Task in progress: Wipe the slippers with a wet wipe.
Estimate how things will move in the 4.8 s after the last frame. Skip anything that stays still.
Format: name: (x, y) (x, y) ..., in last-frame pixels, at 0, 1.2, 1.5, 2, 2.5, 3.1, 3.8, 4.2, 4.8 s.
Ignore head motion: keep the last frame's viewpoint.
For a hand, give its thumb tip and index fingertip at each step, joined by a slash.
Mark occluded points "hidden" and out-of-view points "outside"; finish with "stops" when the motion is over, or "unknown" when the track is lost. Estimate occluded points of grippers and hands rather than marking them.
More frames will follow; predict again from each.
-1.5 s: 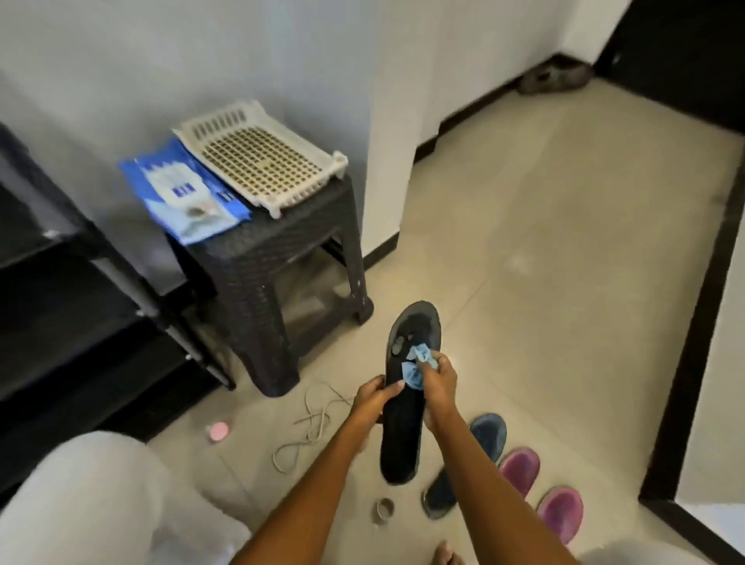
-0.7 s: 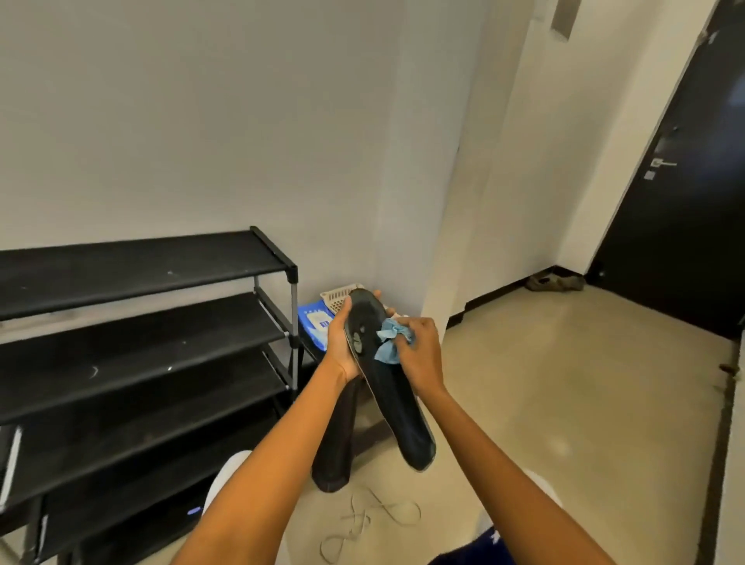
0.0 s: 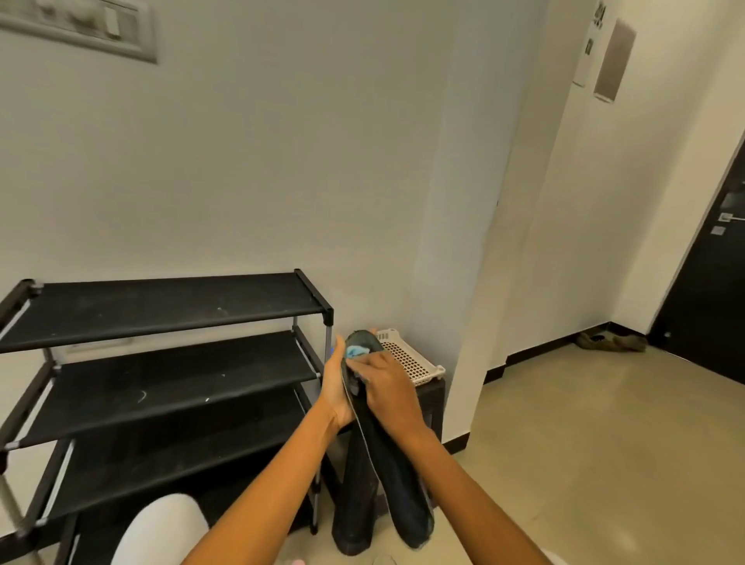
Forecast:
black insole with worn patch: (387, 448) (354, 459) (344, 455) (345, 432) (362, 436) (347, 429) (338, 417) (326, 386) (342, 406)
light blue wet wipe: (357, 352) (336, 393) (319, 401) (339, 382) (338, 377) (320, 359) (340, 377) (328, 364) (333, 377)
left hand: (346, 335)/(379, 342) (326, 356)/(358, 363) (309, 348)/(344, 355) (312, 337)/(350, 343) (316, 351)/(356, 357) (310, 343)/(348, 351) (289, 339)/(335, 349) (305, 351)/(345, 359) (299, 344)/(342, 351)
right hand: (362, 371)/(349, 357) (337, 388)/(335, 369) (315, 389)/(312, 386) (342, 373)/(341, 373) (338, 365)/(338, 367) (325, 361)/(323, 361) (344, 371)/(345, 365) (334, 374)/(335, 366) (341, 383)/(339, 380)

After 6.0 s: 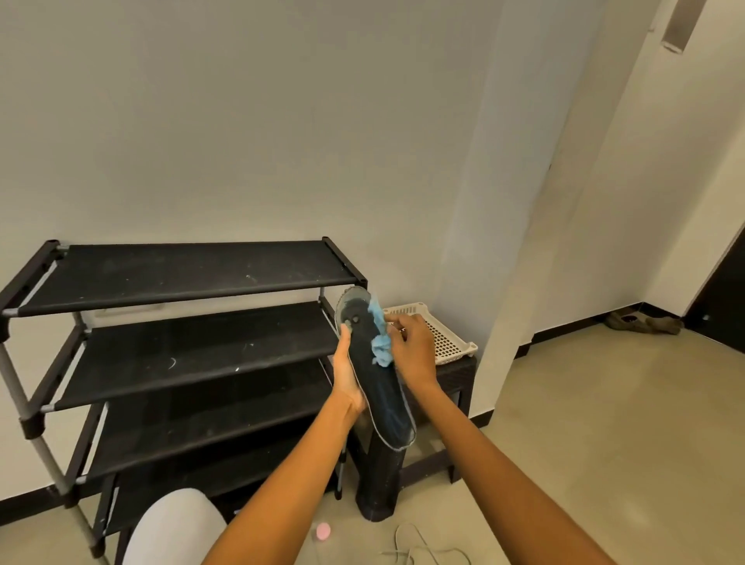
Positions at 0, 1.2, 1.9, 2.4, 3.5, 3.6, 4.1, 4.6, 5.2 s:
black insole with worn patch: (372, 370) (364, 383) (349, 353) (347, 355) (349, 333) (349, 330) (357, 319) (348, 329) (352, 330)
light blue wet wipe: (381, 340) (366, 350) (344, 380) (353, 364) (360, 351) (361, 348) (372, 331) (363, 353) (364, 375)
left hand: (352, 325)/(390, 334) (342, 334)/(378, 340) (342, 336)/(374, 346) (338, 336)/(372, 343) (342, 326)/(388, 339) (343, 326)/(391, 338) (358, 324)/(393, 337) (338, 327)/(387, 339) (342, 333)/(387, 350)
right hand: (392, 328)/(386, 322) (363, 371)/(364, 350) (352, 398)/(340, 390) (359, 382)/(356, 363) (366, 376)/(364, 351) (361, 373)/(359, 350) (368, 355)/(360, 358) (360, 401)/(355, 366) (375, 393)/(357, 382)

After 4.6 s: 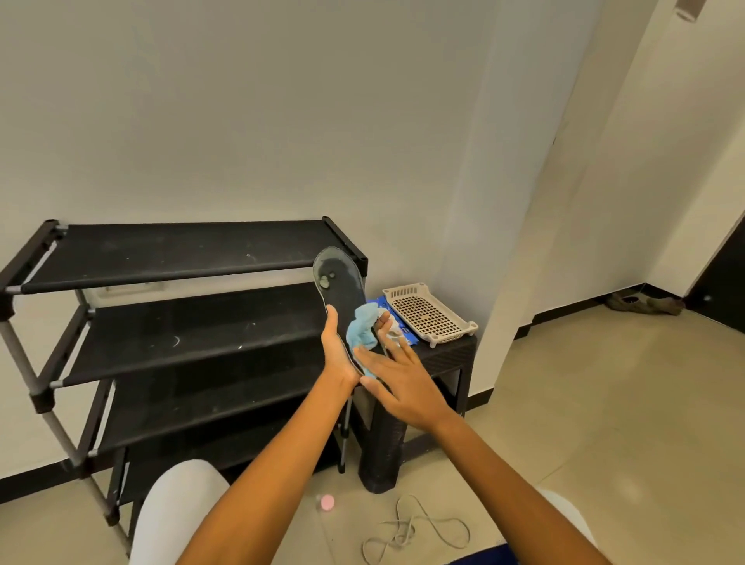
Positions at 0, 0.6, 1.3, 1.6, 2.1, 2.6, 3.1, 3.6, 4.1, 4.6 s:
black insole with worn patch: (348, 305) (352, 306) (359, 298) (366, 291) (362, 302) (355, 305) (351, 307) (347, 311) (351, 310) (365, 308)
light blue wet wipe: (363, 328) (364, 350) (384, 344) (378, 316) (382, 321) (370, 349) (357, 374) (351, 354) (358, 354) (368, 346)
left hand: (338, 303)/(387, 315) (342, 309)/(387, 326) (354, 304)/(394, 314) (361, 304)/(394, 309) (356, 312)/(391, 316) (354, 317)/(387, 325) (362, 319)/(388, 328) (353, 311)/(386, 322) (343, 315)/(381, 332) (362, 314)/(395, 327)
right hand: (360, 374)/(356, 341) (375, 367)/(357, 357) (383, 329)/(377, 320) (375, 317)/(371, 309) (388, 308)/(389, 298) (376, 328)/(373, 322) (364, 364)/(347, 347) (356, 340)/(352, 343) (368, 361)/(363, 347) (372, 360)/(368, 354)

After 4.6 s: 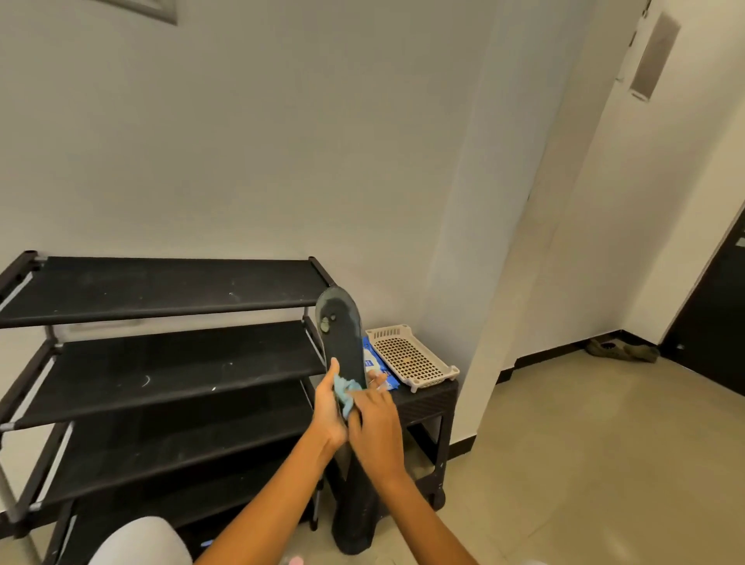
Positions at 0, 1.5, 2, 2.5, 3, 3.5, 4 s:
black insole with worn patch: (345, 352) (344, 336) (345, 337) (351, 368) (360, 389) (347, 387) (347, 414)
light blue wet wipe: (346, 393) (339, 371) (344, 361) (349, 352) (369, 347) (343, 402) (346, 378)
left hand: (341, 358)/(374, 372) (331, 343)/(370, 357) (335, 346)/(371, 356) (345, 356)/(369, 357) (341, 357)/(376, 367) (333, 365)/(366, 374) (335, 367)/(363, 372)
right hand: (349, 407)/(346, 400) (341, 382)/(335, 381) (353, 385)/(341, 364) (352, 370)/(349, 362) (375, 342)/(376, 330) (344, 410)/(340, 409) (355, 388)/(349, 382)

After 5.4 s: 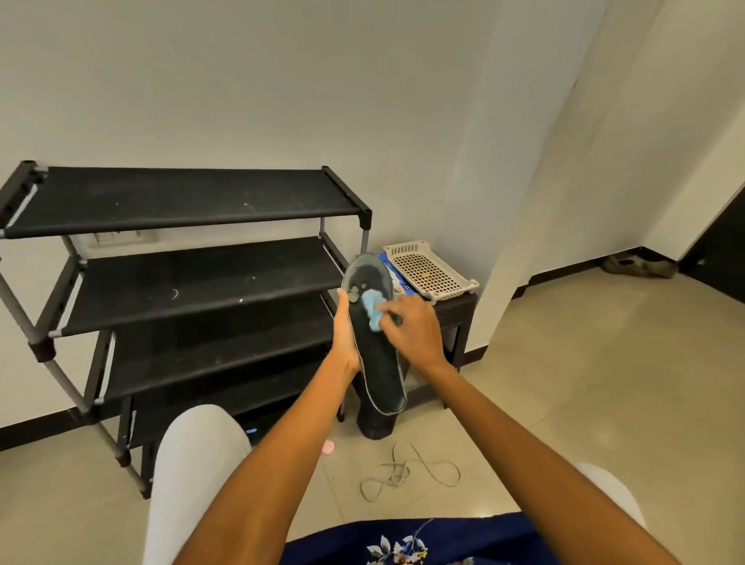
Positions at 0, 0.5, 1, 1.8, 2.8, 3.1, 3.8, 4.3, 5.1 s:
black insole with worn patch: (372, 335) (366, 328) (363, 305) (390, 313) (393, 284) (400, 290) (417, 283) (467, 318) (473, 507)
light blue wet wipe: (374, 308) (380, 319) (364, 324) (400, 297) (415, 315) (443, 315) (436, 331) (493, 345) (517, 499)
left hand: (343, 289)/(381, 297) (338, 284)/(375, 293) (356, 294)/(387, 300) (386, 295)/(415, 297) (402, 292)/(431, 309) (408, 296)/(440, 308) (423, 285)/(452, 309) (480, 338)/(494, 352) (477, 483)/(473, 482)
right hand: (383, 312)/(379, 308) (383, 333)/(382, 315) (374, 334)/(365, 328) (407, 311)/(393, 302) (418, 329)/(416, 329) (443, 326)/(446, 316) (435, 348)/(435, 345) (489, 356)/(489, 354) (514, 499)/(518, 496)

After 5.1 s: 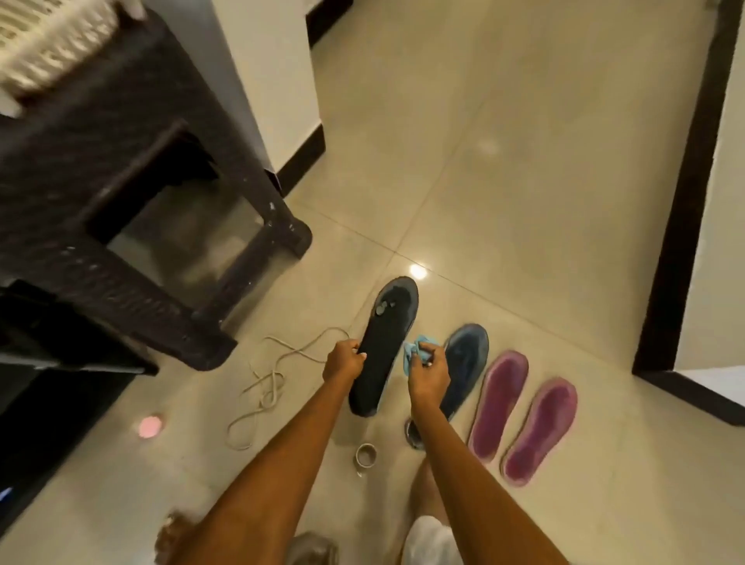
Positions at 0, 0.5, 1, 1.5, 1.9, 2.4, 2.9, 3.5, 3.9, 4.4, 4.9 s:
black insole with worn patch: (382, 345) (399, 326) hidden hidden hidden hidden hidden hidden hidden hidden hidden
dark blue insole: (455, 382) (455, 382) (452, 380) (393, 357) outside hidden hidden hidden hidden hidden hidden
light blue wet wipe: (418, 352) (449, 366) (489, 361) (385, 318) outside hidden hidden hidden hidden hidden hidden
left hand: (364, 356)/(361, 351) (400, 359)/(391, 335) (450, 365)/(444, 363) (383, 367)/(396, 341) unknown
right hand: (414, 356)/(418, 346) (445, 369)/(451, 363) (493, 364)/(491, 361) (393, 318)/(394, 309) outside unknown

